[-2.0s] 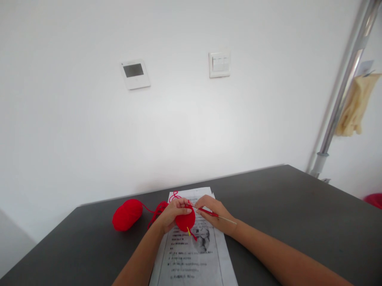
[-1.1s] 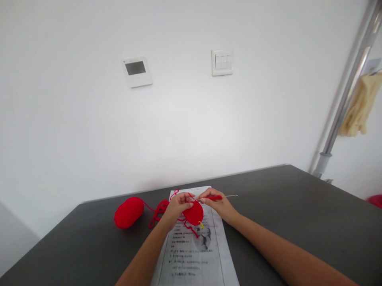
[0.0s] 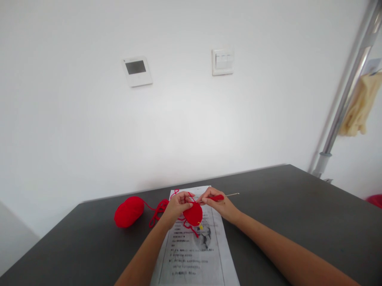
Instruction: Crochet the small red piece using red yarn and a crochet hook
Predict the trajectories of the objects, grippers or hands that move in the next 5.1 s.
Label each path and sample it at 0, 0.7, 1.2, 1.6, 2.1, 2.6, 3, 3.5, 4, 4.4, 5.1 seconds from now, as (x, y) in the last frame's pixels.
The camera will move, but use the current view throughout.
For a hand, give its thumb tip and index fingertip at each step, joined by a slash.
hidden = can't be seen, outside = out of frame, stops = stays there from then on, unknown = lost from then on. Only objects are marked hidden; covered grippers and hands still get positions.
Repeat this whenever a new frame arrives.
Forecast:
red-handled crochet hook: (218, 198) (215, 211) (214, 212) (213, 217) (213, 216) (207, 215) (209, 215) (210, 213) (213, 210) (213, 210) (218, 193)
right hand: (203, 199)/(203, 202) (201, 207)/(199, 211) (201, 208)/(199, 210) (202, 212)/(198, 210) (201, 212)/(195, 208) (200, 209)/(194, 205) (200, 209)/(196, 207) (201, 209)/(196, 208) (202, 206)/(199, 206) (203, 206)/(199, 206) (207, 192)/(207, 198)

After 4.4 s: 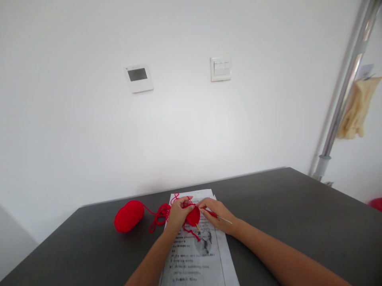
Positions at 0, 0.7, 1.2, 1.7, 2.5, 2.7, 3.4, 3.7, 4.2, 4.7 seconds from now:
red-handled crochet hook: (213, 214) (218, 197) (213, 199) (214, 206) (215, 216) (215, 213) (216, 211) (215, 215) (213, 222) (214, 221)
left hand: (194, 207)/(193, 197) (196, 210)/(197, 201) (193, 210)/(195, 202) (195, 208)/(193, 207) (196, 211)/(196, 207) (195, 210)/(195, 206) (197, 205)/(197, 199) (196, 201)/(196, 198) (195, 199)/(193, 200) (192, 201)/(192, 203)
right hand: (203, 210)/(199, 210) (207, 196)/(207, 202) (205, 196)/(204, 202) (201, 205)/(200, 207) (201, 213)/(196, 215) (201, 211)/(195, 212) (202, 207)/(197, 208) (202, 208)/(198, 210) (201, 211)/(196, 212) (201, 216)/(197, 216)

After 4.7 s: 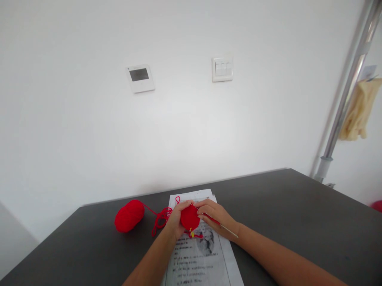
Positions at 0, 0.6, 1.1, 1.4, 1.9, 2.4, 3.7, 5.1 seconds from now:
small round red crochet piece: (190, 218) (187, 221) (192, 220) (189, 222) (185, 219) (183, 219) (177, 223) (191, 217)
red-handled crochet hook: (215, 222) (214, 223) (215, 222) (214, 220) (215, 214) (215, 216) (213, 218) (216, 205)
left hand: (193, 201)/(193, 204) (193, 208)/(194, 209) (194, 212)/(198, 203) (197, 214)/(200, 205) (192, 209)/(194, 200) (191, 210)/(193, 201) (186, 218)/(190, 212) (194, 211)/(194, 208)
right hand: (201, 217)/(197, 217) (200, 221)/(195, 221) (200, 217)/(195, 219) (199, 218)/(194, 217) (200, 212)/(195, 212) (200, 213)/(195, 214) (200, 220)/(194, 220) (202, 204)/(199, 206)

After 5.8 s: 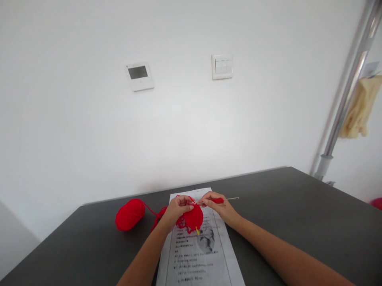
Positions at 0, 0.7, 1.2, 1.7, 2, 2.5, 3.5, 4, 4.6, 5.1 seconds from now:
small round red crochet piece: (193, 217) (192, 218) (192, 218) (196, 219) (199, 207) (205, 204) (201, 231) (202, 215) (202, 215) (198, 217)
red-handled crochet hook: (217, 200) (218, 203) (217, 207) (215, 215) (218, 207) (221, 198) (213, 214) (217, 205) (218, 202) (215, 212)
left hand: (195, 208)/(194, 203) (194, 208)/(194, 203) (194, 208)/(194, 203) (197, 208)/(196, 203) (190, 203)/(193, 201) (162, 199)/(165, 186) (186, 190)/(190, 182) (193, 202)/(196, 198) (193, 199)/(199, 199) (198, 204)/(197, 196)
right hand: (204, 200)/(201, 204) (204, 203)/(201, 207) (204, 205)/(200, 209) (201, 210)/(198, 213) (205, 202)/(202, 204) (209, 194)/(208, 199) (201, 217)/(202, 223) (204, 202)/(204, 208) (204, 201)/(203, 206) (202, 209)/(198, 210)

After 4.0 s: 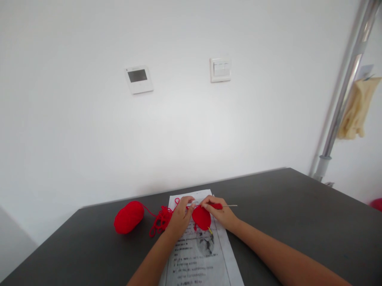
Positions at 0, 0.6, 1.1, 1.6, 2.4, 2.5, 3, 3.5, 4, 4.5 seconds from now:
small round red crochet piece: (202, 218) (202, 217) (198, 220) (198, 219) (198, 218) (196, 218) (193, 217) (192, 218) (192, 217) (190, 212)
red-handled crochet hook: (217, 207) (218, 204) (215, 214) (217, 217) (213, 220) (213, 220) (213, 215) (214, 212) (219, 195) (217, 192)
right hand: (204, 204)/(204, 210) (204, 203)/(203, 208) (202, 211)/(198, 213) (202, 213)/(198, 212) (201, 213)/(198, 214) (201, 214)/(198, 215) (202, 212)/(199, 214) (203, 210)/(200, 212) (206, 197)/(206, 202) (206, 192)/(206, 195)

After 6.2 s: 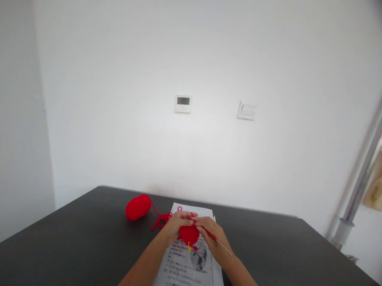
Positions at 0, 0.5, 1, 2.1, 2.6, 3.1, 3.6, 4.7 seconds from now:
small round red crochet piece: (189, 234) (195, 229) (194, 229) (188, 237) (185, 230) (183, 230) (177, 231) (178, 235)
red-handled crochet hook: (213, 237) (211, 234) (211, 240) (211, 240) (214, 235) (215, 231) (214, 230) (216, 226)
left hand: (195, 222)/(197, 215) (198, 214)/(199, 213) (196, 213)/(194, 214) (196, 231)/(202, 223) (193, 221)/(196, 213) (192, 220)/(194, 215) (187, 224)/(190, 221) (188, 230)/(189, 227)

